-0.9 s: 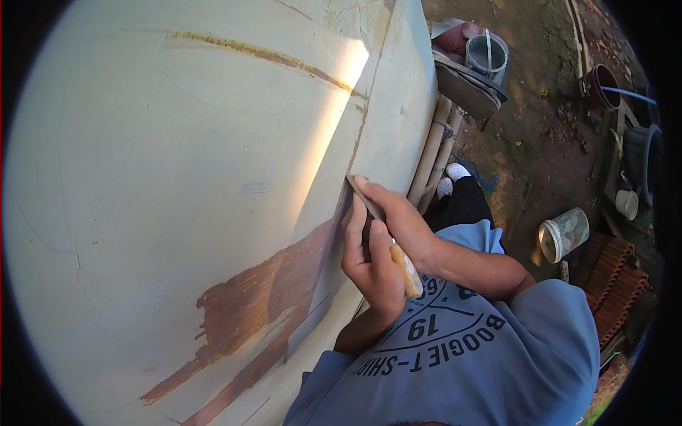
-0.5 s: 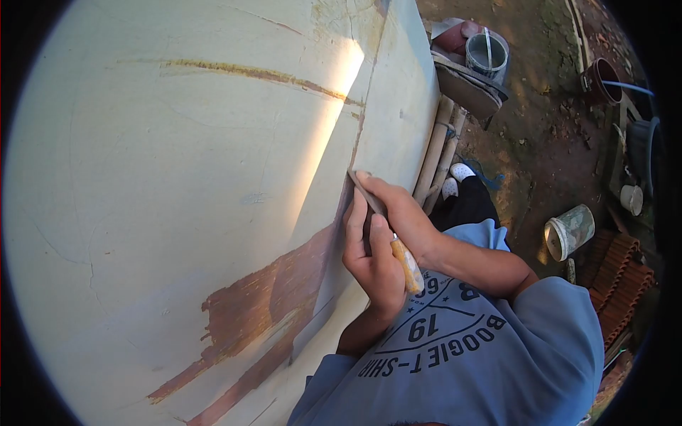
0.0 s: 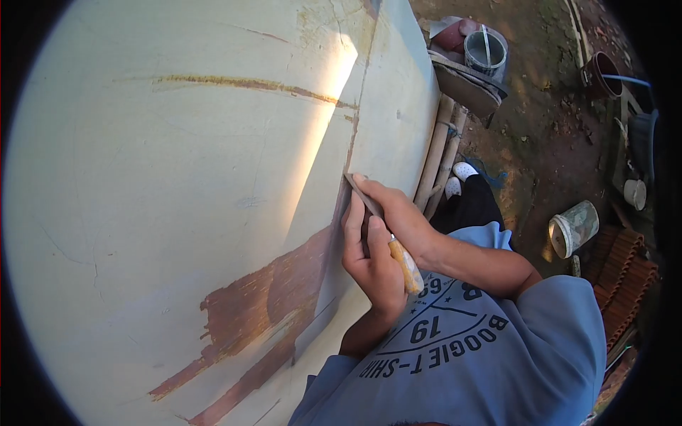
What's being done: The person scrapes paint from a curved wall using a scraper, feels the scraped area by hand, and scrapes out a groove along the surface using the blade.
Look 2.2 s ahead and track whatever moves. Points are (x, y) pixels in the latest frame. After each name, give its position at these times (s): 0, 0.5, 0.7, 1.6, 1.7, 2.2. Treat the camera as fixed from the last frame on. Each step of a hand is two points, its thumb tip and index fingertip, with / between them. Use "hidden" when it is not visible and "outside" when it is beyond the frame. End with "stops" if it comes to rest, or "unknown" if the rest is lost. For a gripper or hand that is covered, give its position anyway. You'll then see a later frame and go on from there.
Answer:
metal scraper with yellow wooden handle: (390, 239) (397, 221) (394, 221) (394, 226) (400, 205) (398, 218)
left hand: (373, 220)/(358, 191) (377, 209)/(362, 181) (374, 203)/(362, 175) (377, 204)/(363, 176) (379, 194)/(366, 169) (377, 202)/(365, 176)
right hand: (364, 172)/(344, 199) (365, 163)/(346, 187) (366, 153)/(349, 178) (364, 155)/(350, 184) (366, 143)/(352, 172) (364, 150)/(350, 181)

